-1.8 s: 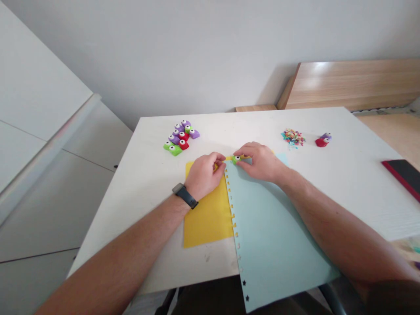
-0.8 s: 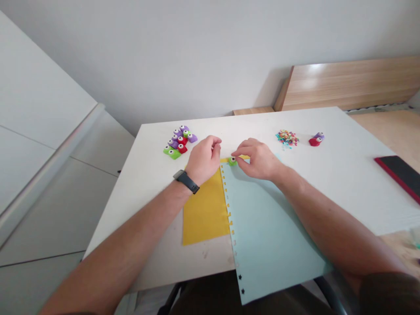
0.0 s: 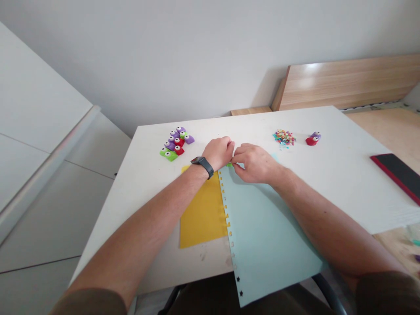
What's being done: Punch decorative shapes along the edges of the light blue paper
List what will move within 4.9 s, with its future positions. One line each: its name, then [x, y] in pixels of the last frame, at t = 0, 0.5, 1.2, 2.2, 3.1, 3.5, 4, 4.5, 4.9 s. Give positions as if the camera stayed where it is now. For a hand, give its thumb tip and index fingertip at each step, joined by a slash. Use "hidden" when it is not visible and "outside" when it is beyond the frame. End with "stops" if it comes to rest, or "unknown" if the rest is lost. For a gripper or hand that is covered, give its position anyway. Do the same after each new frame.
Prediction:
left hand: [234, 143]/[231, 150] [240, 147]/[234, 153] [237, 150]/[235, 154] [226, 149]/[225, 156] [220, 165]/[221, 165] [220, 165]/[221, 165] [225, 151]/[224, 153] [243, 139]/[238, 148] [247, 145]/[240, 154]
right hand: [237, 165]/[235, 169] [235, 167]/[236, 171] [235, 166]/[237, 171] [234, 164]/[230, 163] [237, 160]/[233, 159] [240, 162]/[236, 160] [240, 160]/[235, 159] [243, 161]/[239, 165] [244, 163]/[241, 169]

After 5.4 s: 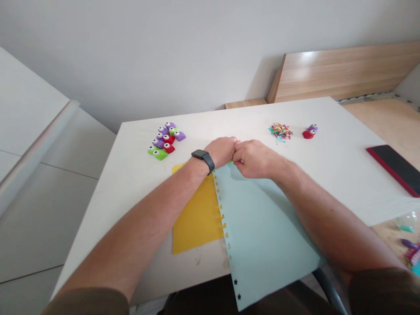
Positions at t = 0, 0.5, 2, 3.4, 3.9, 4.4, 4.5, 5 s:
left hand: [239, 146]/[236, 150] [238, 147]/[236, 150] [238, 148]/[235, 150] [237, 140]/[232, 148] [237, 146]/[233, 150] [235, 142]/[232, 151] [232, 141]/[229, 151] [220, 163]/[218, 158]
right hand: [241, 162]/[239, 169] [241, 163]/[240, 169] [242, 161]/[240, 168] [233, 156]/[240, 159] [238, 157]/[242, 161] [233, 155]/[242, 162] [232, 155]/[242, 162] [229, 159]/[229, 155]

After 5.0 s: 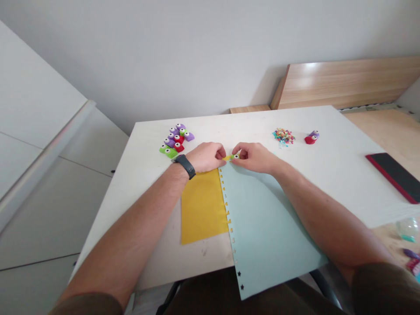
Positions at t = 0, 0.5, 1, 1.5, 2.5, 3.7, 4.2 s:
green craft punch with eye: [235, 157] [238, 149] stops
right hand: [235, 159]/[234, 156] [240, 150]/[239, 149] [243, 148]/[242, 147] [242, 148]/[241, 143] [242, 162]/[236, 163] stops

